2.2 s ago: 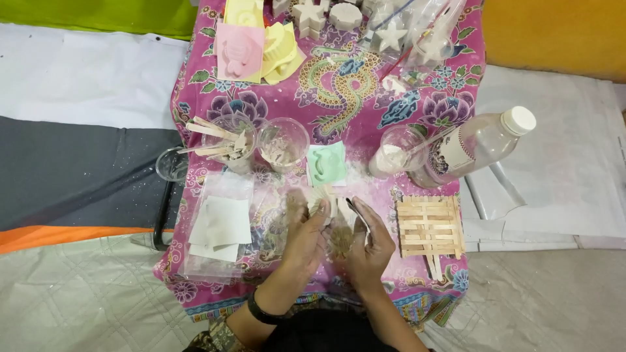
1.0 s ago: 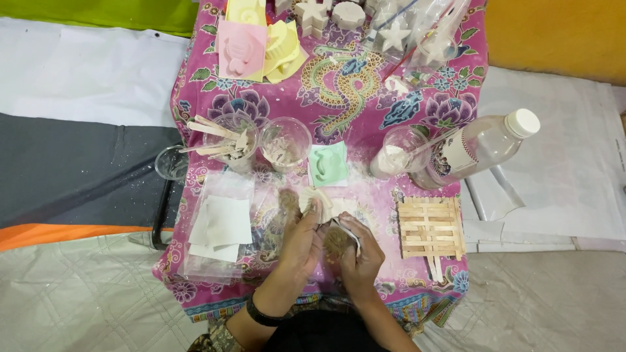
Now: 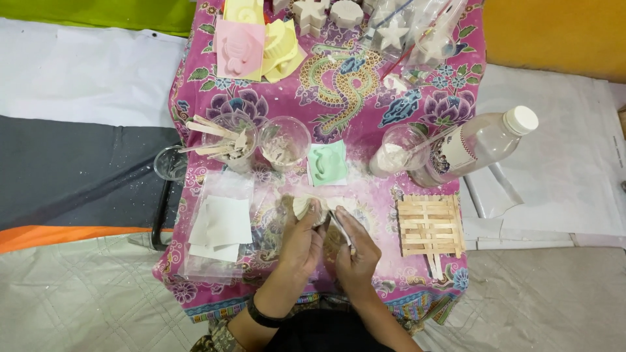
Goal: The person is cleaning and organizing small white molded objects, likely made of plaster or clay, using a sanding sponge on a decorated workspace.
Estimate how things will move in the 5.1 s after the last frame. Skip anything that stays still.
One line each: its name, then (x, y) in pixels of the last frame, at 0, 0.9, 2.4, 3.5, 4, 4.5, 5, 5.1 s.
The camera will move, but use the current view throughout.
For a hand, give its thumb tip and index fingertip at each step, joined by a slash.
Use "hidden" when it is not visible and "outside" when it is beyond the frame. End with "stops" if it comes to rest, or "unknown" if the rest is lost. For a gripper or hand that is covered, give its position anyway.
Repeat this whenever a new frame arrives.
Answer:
white plaster scallop shell: (309, 208) (310, 212) (321, 220) (318, 232) (321, 233) (324, 235) (326, 240) (328, 235)
gray sanding sponge: (340, 228) (338, 229) (373, 223) (334, 228) (343, 223) (356, 218) (364, 216) (372, 212)
left hand: (318, 210)/(291, 206) (317, 209)/(290, 206) (295, 206)/(322, 195) (302, 216)/(328, 213) (299, 213)/(326, 217) (297, 213)/(330, 213) (318, 230)/(326, 224) (319, 232)/(302, 219)
right hand: (347, 242)/(339, 215) (341, 241)/(338, 220) (371, 220)/(379, 203) (329, 227)/(334, 218) (339, 222)/(344, 210) (353, 218)/(356, 206) (361, 214)/(365, 203) (375, 210)/(376, 202)

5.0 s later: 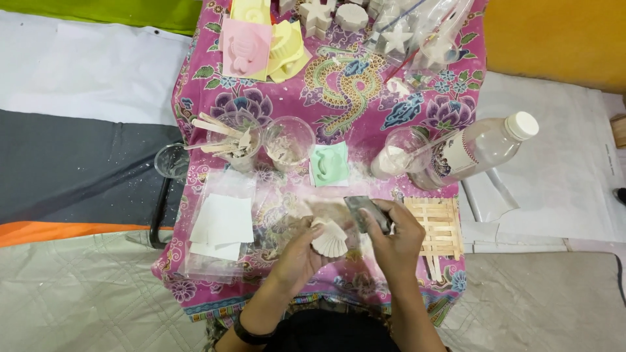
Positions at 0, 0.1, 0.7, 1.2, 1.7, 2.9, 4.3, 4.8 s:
white plaster scallop shell: (329, 238) (330, 233) (318, 234) (320, 236) (309, 229) (311, 229) (320, 244) (318, 231)
gray sanding sponge: (367, 214) (374, 210) (332, 229) (337, 224) (305, 243) (308, 245) (349, 223) (370, 244)
left hand: (321, 228)/(329, 222) (321, 230)/(304, 217) (316, 229)/(316, 210) (314, 232)/(314, 212) (285, 212)/(323, 214) (288, 212)/(330, 213) (300, 215)/(336, 230) (338, 233)/(325, 204)
right hand: (364, 212)/(368, 202) (377, 208)/(379, 200) (333, 229)/(337, 215) (340, 224)/(346, 207) (315, 243)/(320, 232) (317, 244)/(324, 232) (351, 226)/(360, 211) (377, 238)/(383, 221)

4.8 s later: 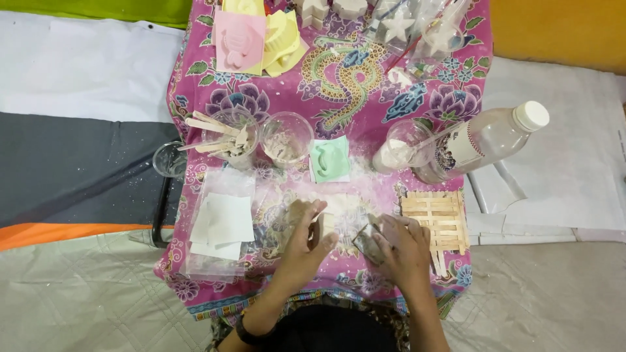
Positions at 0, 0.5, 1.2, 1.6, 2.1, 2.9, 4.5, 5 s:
white plaster scallop shell: (317, 230) (335, 231) (331, 236) (328, 222) (326, 197) outside hidden outside
gray sanding sponge: (371, 242) (386, 246) (386, 246) hidden hidden hidden hidden hidden
left hand: (337, 233)/(324, 202) (346, 250)/(326, 200) (345, 261)/(328, 211) (332, 247)/(301, 191) (324, 230)/(292, 168) (324, 196)/(324, 191) unknown
right hand: (379, 234)/(385, 216) (322, 249)/(329, 215) (336, 223)/(333, 224) (324, 250)/(330, 201) (327, 216)/(329, 175) (361, 3)/outside outside outside

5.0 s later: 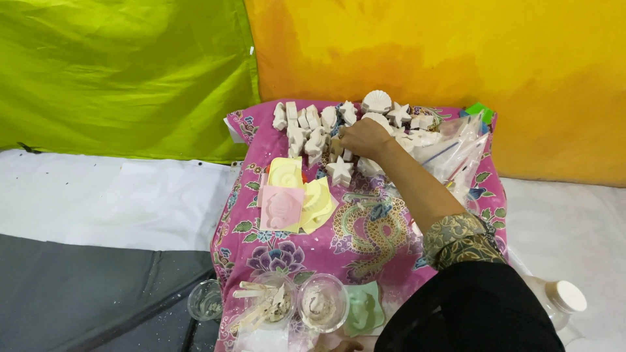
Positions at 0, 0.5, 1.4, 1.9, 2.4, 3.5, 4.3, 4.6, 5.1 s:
white plaster sea-animal figure: (347, 149) (344, 128) (362, 265) (360, 351) (362, 327) (363, 345) (371, 351) (364, 350) outside
right hand: (354, 138)/(354, 147) (352, 126)/(347, 123) (378, 273)/(383, 288) outside outside outside outside outside/(396, 345) outside/(403, 333)

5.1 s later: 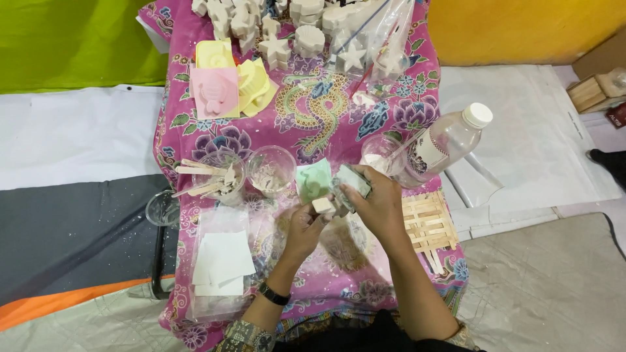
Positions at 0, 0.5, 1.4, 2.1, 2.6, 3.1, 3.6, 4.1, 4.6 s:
gray sanding sponge: (351, 186) (341, 203) (359, 182) (340, 204) (358, 190) (355, 193) (364, 182) (356, 192) (368, 168)
right hand: (342, 190)/(347, 172) (336, 202)/(333, 189) (354, 179)/(359, 166) (341, 203)/(335, 189) (348, 191)/(354, 180) (346, 197)/(352, 182) (357, 184)/(362, 170) (349, 196)/(350, 179) (362, 166)/(371, 155)

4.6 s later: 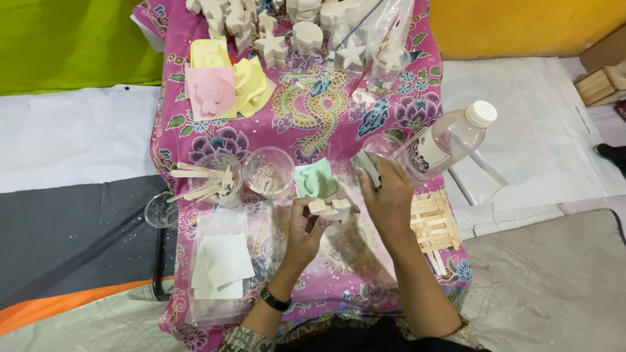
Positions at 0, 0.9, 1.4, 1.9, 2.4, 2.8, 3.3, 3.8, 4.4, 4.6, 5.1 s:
gray sanding sponge: (367, 170) (363, 198) (368, 201) (365, 202) (363, 208) (346, 212) (335, 228) (343, 214) (347, 219) stops
white plaster sea-animal figure: (330, 208) (320, 202) (319, 200) stops
left hand: (324, 216)/(318, 203) (307, 208)/(306, 200) (306, 208)/(309, 194) (308, 210)/(316, 200) (310, 208)/(314, 198) (312, 210)/(316, 200) (310, 210)/(313, 201) (313, 205)/(314, 196) (313, 207)/(314, 198) stops
right hand: (360, 168)/(370, 156) (354, 197)/(360, 195) (369, 197)/(373, 201) (364, 199)/(367, 201) (359, 206)/(362, 205) (346, 207)/(347, 206) (339, 222)/(333, 222) (348, 214)/(340, 207) (348, 218)/(343, 210) (349, 221)/(345, 213) (350, 221)/(346, 214)

